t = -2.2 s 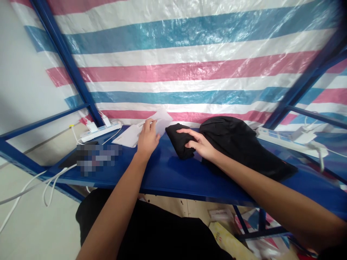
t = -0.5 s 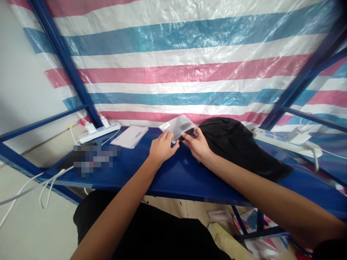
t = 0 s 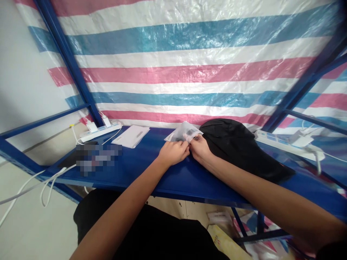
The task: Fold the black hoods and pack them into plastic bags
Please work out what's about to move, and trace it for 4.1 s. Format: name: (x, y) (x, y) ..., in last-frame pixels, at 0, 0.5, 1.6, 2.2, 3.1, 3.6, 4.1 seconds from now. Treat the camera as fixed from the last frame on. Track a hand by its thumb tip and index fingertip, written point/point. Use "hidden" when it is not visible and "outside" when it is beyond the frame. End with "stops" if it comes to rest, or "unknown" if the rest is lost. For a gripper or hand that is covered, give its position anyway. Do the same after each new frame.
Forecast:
black hood: (185, 134) (183, 136) (177, 133) (177, 136) (177, 140) (174, 138) (173, 140)
frosted plastic bag: (183, 133) (180, 135) (174, 133) (175, 135) (177, 138) (174, 136) (173, 138)
left hand: (186, 148)/(183, 148) (179, 147)/(177, 146) (164, 130)/(167, 129) (172, 137)/(173, 137) (175, 137)/(176, 137) (159, 126)/(157, 129) (164, 129)/(160, 138)
right hand: (183, 136)/(191, 136) (180, 141)/(178, 139) (186, 140)/(184, 140) (180, 143)/(179, 132) (184, 137)/(182, 136) (193, 132)/(193, 132) (187, 136)/(186, 135)

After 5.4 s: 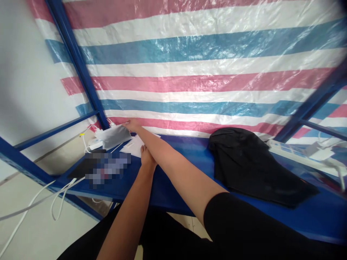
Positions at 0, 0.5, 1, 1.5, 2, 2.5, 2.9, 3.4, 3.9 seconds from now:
black hood: (250, 163) (250, 163) (252, 164) (207, 172) (189, 166) (192, 162) (183, 168) (180, 163) (191, 186)
right hand: (121, 123)/(126, 125) (165, 142)/(165, 135) (222, 143)/(216, 141) (199, 143)/(192, 134) (199, 146)/(199, 147) unknown

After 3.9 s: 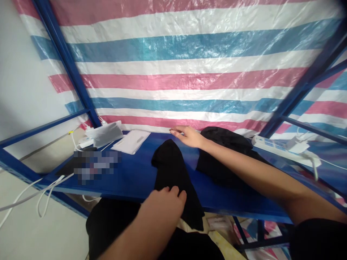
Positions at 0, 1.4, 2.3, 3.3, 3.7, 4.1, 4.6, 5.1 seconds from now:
black hood: (175, 177) (171, 151) (166, 146) (175, 144) (172, 143) (174, 143) (172, 147) (173, 148)
left hand: (177, 206)/(191, 193) (160, 134)/(169, 138) (164, 145)/(156, 133) (166, 147)/(172, 143) (166, 147)/(172, 144) (169, 149)/(171, 149) (167, 143)/(168, 146) (170, 150)/(173, 146)
right hand: (171, 132)/(169, 134) (177, 154)/(172, 148) (173, 164)/(166, 158) (176, 146)/(172, 142) (177, 151)/(172, 148) (177, 148)/(172, 147) (176, 148)/(170, 142) (175, 145)/(176, 145)

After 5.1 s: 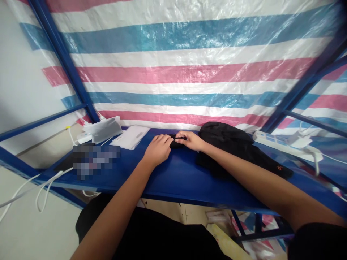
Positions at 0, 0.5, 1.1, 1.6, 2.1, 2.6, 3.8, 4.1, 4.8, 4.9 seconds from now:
black hood: (173, 142) (172, 140) (174, 141) (172, 140) (174, 143) (177, 145) (173, 143) (177, 132) stops
frosted plastic bag: (131, 137) (131, 137) (131, 137) (131, 137) (131, 137) (131, 137) (131, 137) (132, 135) (138, 131) (139, 131)
left hand: (169, 145)/(173, 140) (172, 145)/(172, 140) (171, 148)/(173, 140) (172, 142)/(170, 141) (173, 147)/(175, 138) (173, 153)/(176, 135) (166, 149)/(167, 130) (147, 135)/(143, 134) (134, 136)/(139, 134) (135, 136)/(140, 131)
right hand: (175, 140)/(176, 140) (175, 138)/(172, 137) (174, 145)/(171, 141) (175, 142)/(172, 140) (176, 148)/(171, 143) (175, 143)/(173, 140) (173, 149)/(168, 138) (179, 135)/(180, 127) stops

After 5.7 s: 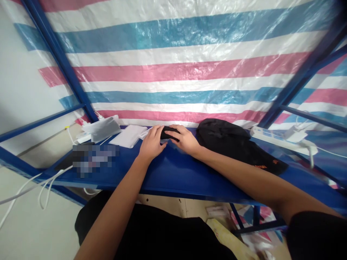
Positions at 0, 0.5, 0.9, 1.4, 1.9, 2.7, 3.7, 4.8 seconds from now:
black hood: (169, 133) (168, 135) (168, 139) (169, 138) (168, 138) (167, 140) (163, 138) (166, 133)
frosted plastic bag: (153, 135) (155, 137) (157, 137) (159, 139) (158, 139) (163, 139) (161, 137) (164, 133)
left hand: (165, 143)/(165, 126) (161, 143)/(162, 126) (163, 145)/(166, 132) (169, 144)/(167, 126) (166, 149)/(165, 132) (169, 148)/(169, 131) (159, 132)/(160, 132) (157, 130)/(158, 130)
right hand: (171, 139)/(165, 133) (171, 140)/(165, 134) (172, 144)/(165, 142) (173, 141)/(168, 139) (171, 143)/(171, 138) (172, 142)/(167, 142) (171, 144)/(167, 135) (175, 137)/(175, 136)

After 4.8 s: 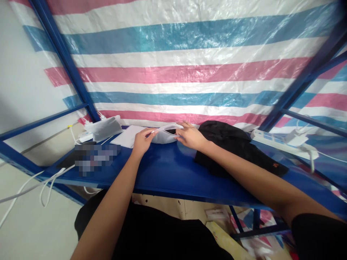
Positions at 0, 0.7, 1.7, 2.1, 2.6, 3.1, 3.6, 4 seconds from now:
black hood: (167, 134) (166, 139) (164, 137) (164, 138) (165, 140) (164, 135) (114, 120) (103, 129)
frosted plastic bag: (165, 134) (166, 138) (164, 135) (164, 136) (165, 138) (164, 133) (111, 119) (102, 127)
left hand: (158, 131)/(159, 131) (166, 139)/(167, 141) unknown
right hand: (176, 138)/(176, 137) (170, 141)/(168, 140) (179, 127)/(183, 126) (178, 126)/(182, 126) (175, 133)/(176, 134) (172, 123)/(174, 125) (121, 108)/(124, 111) (115, 126)/(117, 127)

